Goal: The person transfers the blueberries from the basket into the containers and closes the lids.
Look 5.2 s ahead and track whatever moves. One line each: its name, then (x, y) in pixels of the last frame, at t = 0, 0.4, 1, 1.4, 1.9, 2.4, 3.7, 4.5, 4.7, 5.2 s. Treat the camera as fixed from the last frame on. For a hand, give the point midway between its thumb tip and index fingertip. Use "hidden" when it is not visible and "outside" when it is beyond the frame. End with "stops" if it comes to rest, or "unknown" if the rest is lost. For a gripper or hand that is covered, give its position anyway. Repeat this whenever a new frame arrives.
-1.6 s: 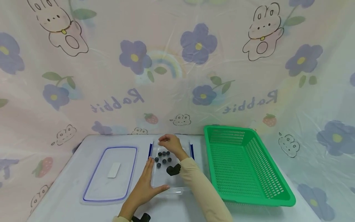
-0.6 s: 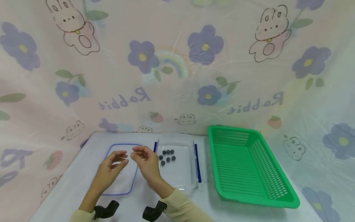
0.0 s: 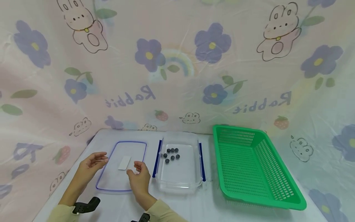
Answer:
clear plastic lid with blue seal: (123, 165) (123, 165) (123, 165) (123, 165) (119, 167) (113, 166) (116, 159) (140, 142) (146, 137) (155, 134)
left hand: (107, 157) (102, 162) (101, 165) (100, 166) (96, 168) (91, 170) (93, 163) (115, 147) (121, 144) (129, 143)
right hand: (131, 167) (139, 164) (141, 162) (141, 163) (138, 166) (133, 164) (138, 153) (162, 139) (169, 138) (178, 141)

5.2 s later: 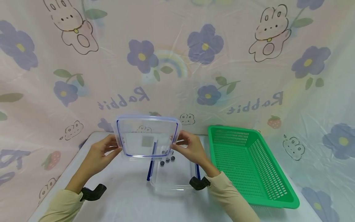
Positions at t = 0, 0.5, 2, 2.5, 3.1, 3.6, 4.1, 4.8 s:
clear plastic lid with blue seal: (148, 137) (158, 148) (175, 156) stops
left hand: (122, 146) (132, 147) (156, 149) (157, 151) (157, 150) (157, 151) (158, 154) (160, 158)
right hand: (172, 143) (185, 148) (196, 155) (195, 156) (194, 156) (195, 157) (193, 159) (192, 158)

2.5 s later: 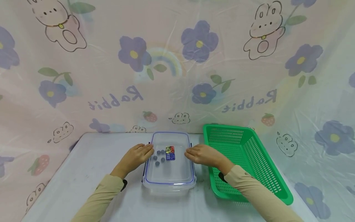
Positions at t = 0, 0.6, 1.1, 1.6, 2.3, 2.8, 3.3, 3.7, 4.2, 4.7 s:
left hand: (152, 152) (152, 151) (152, 152) (153, 155) (155, 159) (148, 154) (144, 161) (148, 167) (148, 165) unknown
right hand: (190, 155) (190, 156) (190, 157) (189, 158) (188, 158) (190, 151) (195, 164) (194, 166) (195, 163) unknown

